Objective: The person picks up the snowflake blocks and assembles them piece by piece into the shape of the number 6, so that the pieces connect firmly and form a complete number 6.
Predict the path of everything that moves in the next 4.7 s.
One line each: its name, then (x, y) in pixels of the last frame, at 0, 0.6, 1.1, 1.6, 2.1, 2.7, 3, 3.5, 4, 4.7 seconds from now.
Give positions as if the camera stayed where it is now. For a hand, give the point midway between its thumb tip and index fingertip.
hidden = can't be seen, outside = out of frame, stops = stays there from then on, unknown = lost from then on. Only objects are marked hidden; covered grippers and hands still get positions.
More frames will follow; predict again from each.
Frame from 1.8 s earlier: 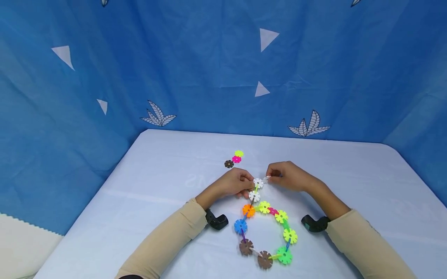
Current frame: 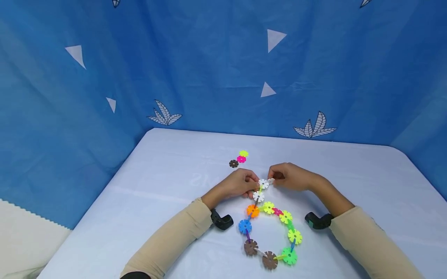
neon yellow snowflake block: (244, 153) (244, 153) (245, 155) (258, 157) (279, 169) (278, 179) (279, 178) (278, 177) (275, 179) (274, 181)
right hand: (272, 185) (252, 152) (245, 157) (260, 158) (282, 168) (280, 178) (280, 177) (279, 176) (278, 180) (276, 181)

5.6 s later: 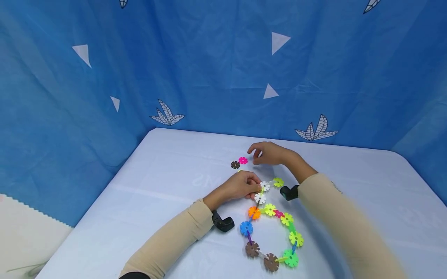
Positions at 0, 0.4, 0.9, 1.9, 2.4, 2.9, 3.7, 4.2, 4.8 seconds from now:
pink snowflake block: (243, 160) (244, 161) (254, 163) (290, 183) (287, 184) (285, 184) (280, 181) stops
right hand: (251, 161) (243, 164) (255, 166) (293, 186) (291, 188) (287, 188) (282, 188) (281, 188) (274, 174)

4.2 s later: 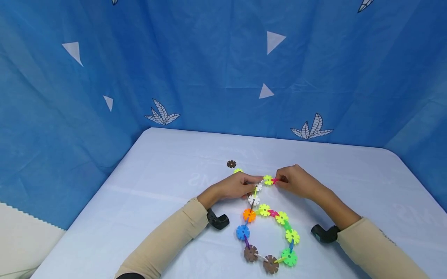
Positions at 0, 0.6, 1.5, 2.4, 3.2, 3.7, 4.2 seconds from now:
white snowflake block: (263, 183) (263, 183) (263, 183) (262, 182) (257, 184) (254, 185) (253, 186)
neon yellow snowflake block: (268, 180) (268, 180) (269, 181) (268, 179) (262, 179) (258, 180) (257, 181)
pink snowflake block: (276, 181) (277, 182) (278, 182) (276, 180) (270, 179) (266, 180) (264, 180)
neon yellow snowflake block: (238, 170) (238, 170) (250, 169) (285, 178) (278, 179) (274, 180) (271, 181)
right hand: (277, 187) (271, 173) (250, 173) (287, 177) (279, 178) (275, 179) (272, 181)

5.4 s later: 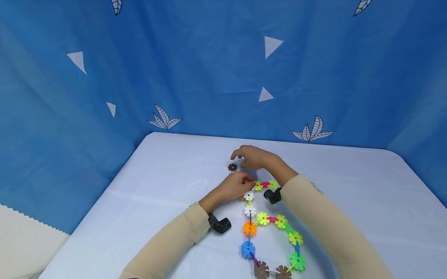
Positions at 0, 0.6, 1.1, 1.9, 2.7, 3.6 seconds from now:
brown snowflake block: (233, 167) (237, 166) (273, 171) (282, 185) stops
right hand: (235, 165) (238, 166) (275, 172) (286, 188) (286, 188) (283, 193)

